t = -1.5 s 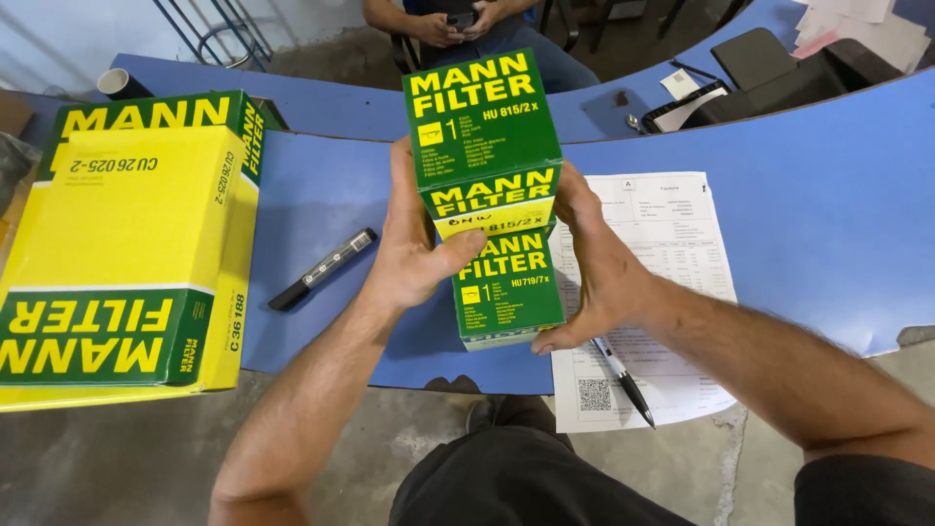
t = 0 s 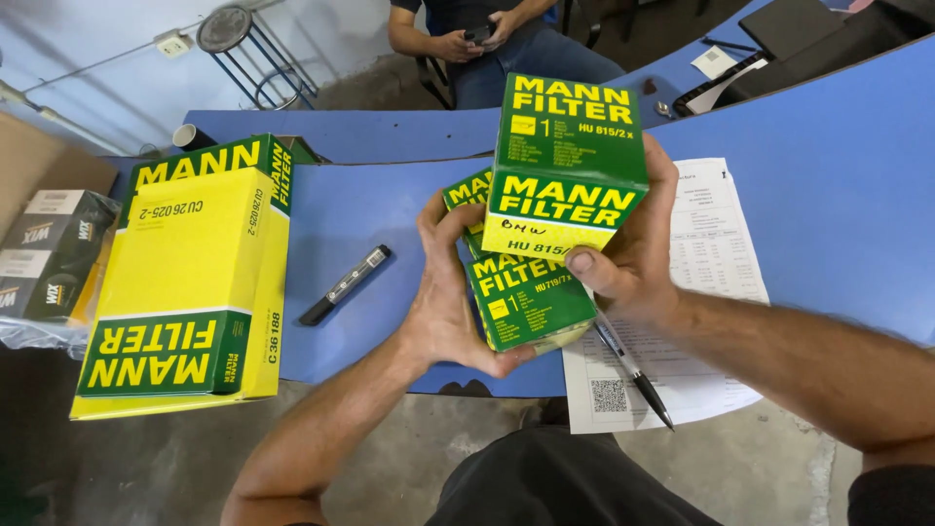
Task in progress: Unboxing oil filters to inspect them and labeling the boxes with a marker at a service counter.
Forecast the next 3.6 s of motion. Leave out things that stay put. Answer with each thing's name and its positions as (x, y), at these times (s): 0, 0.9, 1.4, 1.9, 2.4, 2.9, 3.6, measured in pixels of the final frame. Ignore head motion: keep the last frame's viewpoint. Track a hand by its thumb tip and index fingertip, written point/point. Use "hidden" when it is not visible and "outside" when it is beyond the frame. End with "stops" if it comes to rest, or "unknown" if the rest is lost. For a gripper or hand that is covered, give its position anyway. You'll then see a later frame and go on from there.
green and yellow HU 815/2x filter box marked BMW: (564, 168) (644, 125) (581, 153) (650, 58) (588, 115) (556, 152) (542, 139)
green and yellow HU 719/7x filter box: (529, 300) (463, 278) (461, 284) (461, 284) (461, 284) (442, 329) (346, 339)
green and yellow HU 719/7x filter box: (470, 202) (470, 202) (470, 202) (482, 192) (452, 222) (441, 237) (348, 281)
left hand: (532, 345)/(476, 215) (371, 360)/(409, 217) (492, 187)/(468, 132) (507, 244)/(522, 147) (432, 420)/(498, 229) (427, 387)/(460, 275) (404, 401)/(340, 323)
right hand: (576, 255)/(621, 136) (695, 167)/(663, 111) (653, 164)/(594, 139) (704, 90)/(639, 49) (624, 115)/(620, 55) (568, 150)/(564, 97) (571, 174)/(589, 83)

